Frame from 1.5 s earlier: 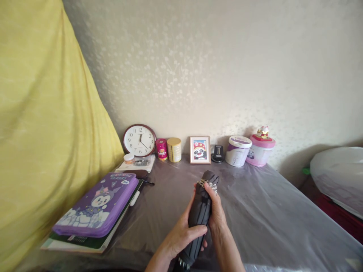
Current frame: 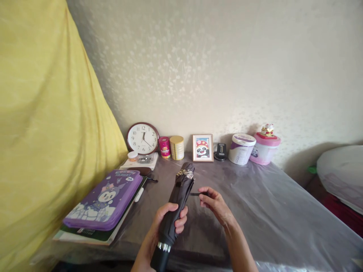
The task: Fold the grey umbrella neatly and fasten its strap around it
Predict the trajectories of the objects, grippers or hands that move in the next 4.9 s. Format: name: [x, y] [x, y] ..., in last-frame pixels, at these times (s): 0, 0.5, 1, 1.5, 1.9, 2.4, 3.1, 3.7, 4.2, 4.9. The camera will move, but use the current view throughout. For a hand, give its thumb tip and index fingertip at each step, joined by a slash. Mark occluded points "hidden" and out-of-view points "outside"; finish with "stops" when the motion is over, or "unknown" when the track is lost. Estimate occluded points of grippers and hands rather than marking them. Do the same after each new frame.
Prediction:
dark grey folding umbrella: [175, 212] [174, 211] [174, 211] [174, 211] [174, 211] [177, 211] [184, 215] [181, 213] [183, 214] [186, 218]
left hand: [178, 206]/[181, 216] [177, 205]/[179, 216] [176, 205]/[179, 216] [177, 205]/[179, 216] [177, 206]/[180, 216] [182, 205]/[183, 211] [188, 205]/[196, 209] [187, 205]/[189, 202] [192, 208]/[191, 196] [197, 212]/[194, 202]
right hand: [201, 196]/[200, 191] [201, 194]/[200, 189] [202, 194]/[200, 190] [202, 192]/[201, 189] [205, 192]/[201, 193] [209, 192]/[207, 194] [210, 190]/[207, 190] [213, 191]/[210, 192] [200, 195]/[197, 196] [199, 196]/[197, 194]

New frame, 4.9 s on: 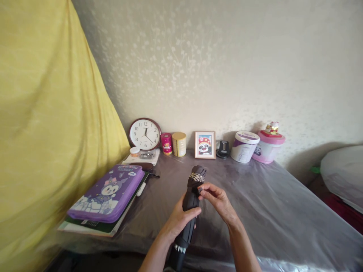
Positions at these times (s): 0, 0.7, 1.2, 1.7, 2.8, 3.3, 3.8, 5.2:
dark grey folding umbrella: [189, 213] [188, 213] [188, 213] [189, 214] [201, 219] [204, 212] [204, 205] [200, 202]
left hand: [200, 208]/[197, 198] [196, 208]/[195, 195] [196, 209]/[194, 191] [197, 209]/[194, 190] [210, 227]/[205, 202] [208, 226]/[204, 202] [204, 214]/[202, 204] [197, 217]/[195, 194]
right hand: [203, 192]/[200, 190] [198, 191]/[194, 192] [196, 191]/[195, 190] [195, 190]/[196, 192] [208, 180]/[210, 181] [219, 178]/[217, 179] [226, 177]/[217, 176] [211, 177]/[208, 179]

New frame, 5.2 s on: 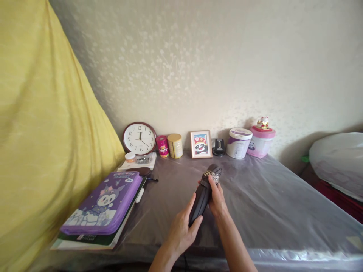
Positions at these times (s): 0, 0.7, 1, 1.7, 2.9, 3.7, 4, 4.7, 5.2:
dark grey folding umbrella: [200, 202] [194, 199] [190, 197] [194, 200] [194, 198] [188, 194] [189, 193] [191, 194] [197, 198]
left hand: [199, 216]/[195, 194] [192, 213]/[189, 191] [187, 212]/[185, 190] [189, 216]/[191, 192] [193, 213]/[189, 191] [192, 200]/[183, 189] [191, 200]/[185, 189] [190, 200]/[185, 190] [190, 199]/[193, 202]
right hand: [209, 176]/[207, 177] [207, 176]/[206, 173] [197, 182]/[204, 175] [198, 183]/[204, 182] [203, 180]/[203, 185] [202, 180]/[200, 180] [197, 183]/[196, 181] [200, 181]/[199, 178] [204, 180]/[202, 178]

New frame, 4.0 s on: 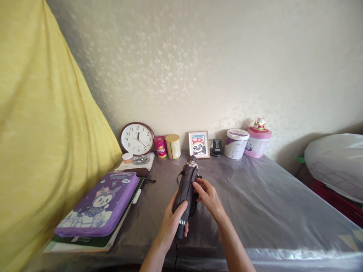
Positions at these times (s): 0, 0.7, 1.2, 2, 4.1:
dark grey folding umbrella: [186, 193] [188, 195] [194, 198] [199, 196] [209, 196]
left hand: [188, 201]/[182, 190] [187, 201]/[182, 191] [187, 200]/[191, 203] [194, 207]/[184, 189] [195, 208]/[183, 212]
right hand: [194, 183]/[193, 181] [197, 181]/[196, 178] [201, 180]/[199, 178] [211, 176]/[205, 176] [235, 183]/[229, 182]

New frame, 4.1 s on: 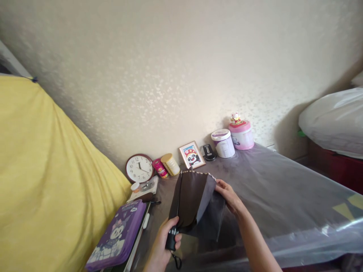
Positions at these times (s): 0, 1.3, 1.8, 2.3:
dark grey folding umbrella: [192, 202] [197, 218] stops
left hand: [179, 217]/[173, 223] [192, 236]/[180, 224] [194, 240]/[187, 229] [192, 249]/[181, 224]
right hand: [211, 185]/[211, 185] [219, 195]/[213, 191] [207, 191]/[215, 199] [201, 194]/[206, 200]

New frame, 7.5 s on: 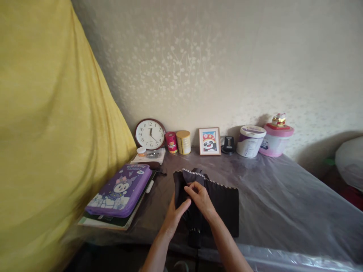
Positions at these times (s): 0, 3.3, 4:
left hand: [187, 198]/[184, 185] [181, 199]/[182, 194] [184, 202]/[181, 190]
right hand: [185, 186]/[189, 192] [191, 186]/[190, 190] [192, 190]/[189, 185]

